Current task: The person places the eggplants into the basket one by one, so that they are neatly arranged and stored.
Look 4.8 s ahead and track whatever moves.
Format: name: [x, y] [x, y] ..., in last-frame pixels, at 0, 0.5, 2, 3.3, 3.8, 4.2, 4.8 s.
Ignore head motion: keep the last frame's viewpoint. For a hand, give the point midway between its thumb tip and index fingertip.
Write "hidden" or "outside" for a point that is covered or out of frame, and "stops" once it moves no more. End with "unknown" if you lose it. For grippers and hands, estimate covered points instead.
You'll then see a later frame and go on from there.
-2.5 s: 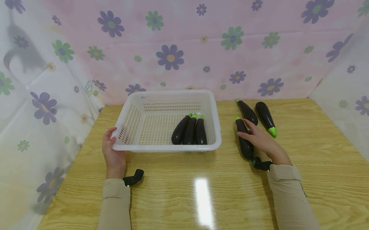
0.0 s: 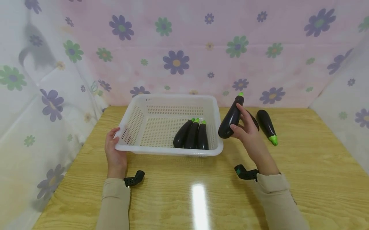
dark eggplant with green stem: [231, 118] [218, 114] [187, 106] [173, 128] [172, 131] [171, 135] [171, 135]
right hand: [239, 115] [224, 110] [186, 101] [173, 124] [172, 126] [172, 129] [176, 123]

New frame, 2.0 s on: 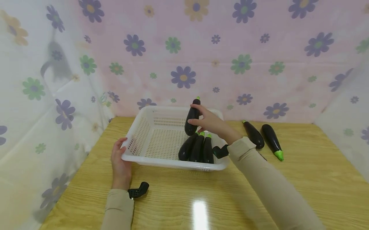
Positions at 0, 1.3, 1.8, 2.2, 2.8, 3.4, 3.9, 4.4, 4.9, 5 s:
dark eggplant with green stem: [193, 118] [179, 139] [177, 142] [176, 146] stops
right hand: [193, 112] [178, 134] [178, 137] [178, 140] [181, 134] [189, 125] [208, 126] [223, 134] [229, 137] [231, 136]

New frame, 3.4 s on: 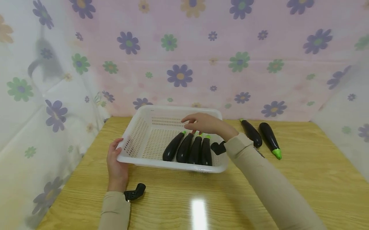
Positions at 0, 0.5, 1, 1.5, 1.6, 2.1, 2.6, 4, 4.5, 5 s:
dark eggplant with green stem: [251, 133] [251, 133] [251, 133] [251, 133] [251, 133] [251, 133] [253, 132] [249, 132] [248, 134] [243, 138]
right hand: [186, 125] [206, 126] [221, 134] [227, 137] [230, 136] [249, 133] [257, 136] [252, 141] [251, 143] [252, 148]

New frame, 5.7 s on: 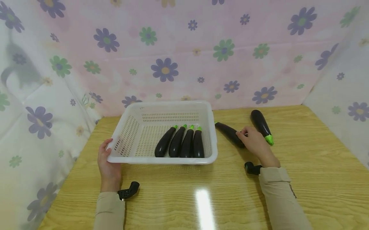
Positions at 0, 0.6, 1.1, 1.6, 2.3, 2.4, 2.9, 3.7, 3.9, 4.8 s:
dark eggplant with green stem: [230, 134] [229, 135] [228, 133] [227, 134] [230, 131] [231, 129] [234, 120] [230, 113] [230, 112] [209, 122]
right hand: [243, 135] [239, 132] [234, 135] [232, 136] [238, 131] [239, 128] [241, 122] [236, 113] [234, 113] [214, 114]

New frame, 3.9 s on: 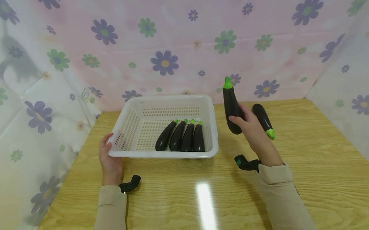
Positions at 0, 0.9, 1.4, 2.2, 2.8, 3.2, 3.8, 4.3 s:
dark eggplant with green stem: [232, 107] [210, 117] [197, 114] [178, 114] [159, 118] [155, 126] [152, 133] [155, 137]
right hand: [236, 108] [215, 109] [202, 102] [178, 101] [158, 108] [154, 115] [154, 121] [157, 126]

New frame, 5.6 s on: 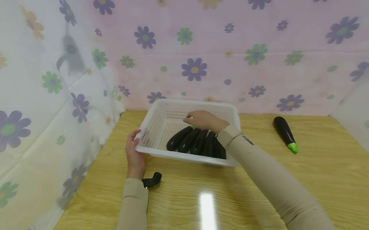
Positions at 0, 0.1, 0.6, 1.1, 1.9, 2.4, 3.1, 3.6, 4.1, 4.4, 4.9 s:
right hand: [188, 120] [189, 123] [201, 128] [219, 123] [246, 122] [253, 121] [280, 126] [296, 131] [284, 136] [281, 136] [279, 141]

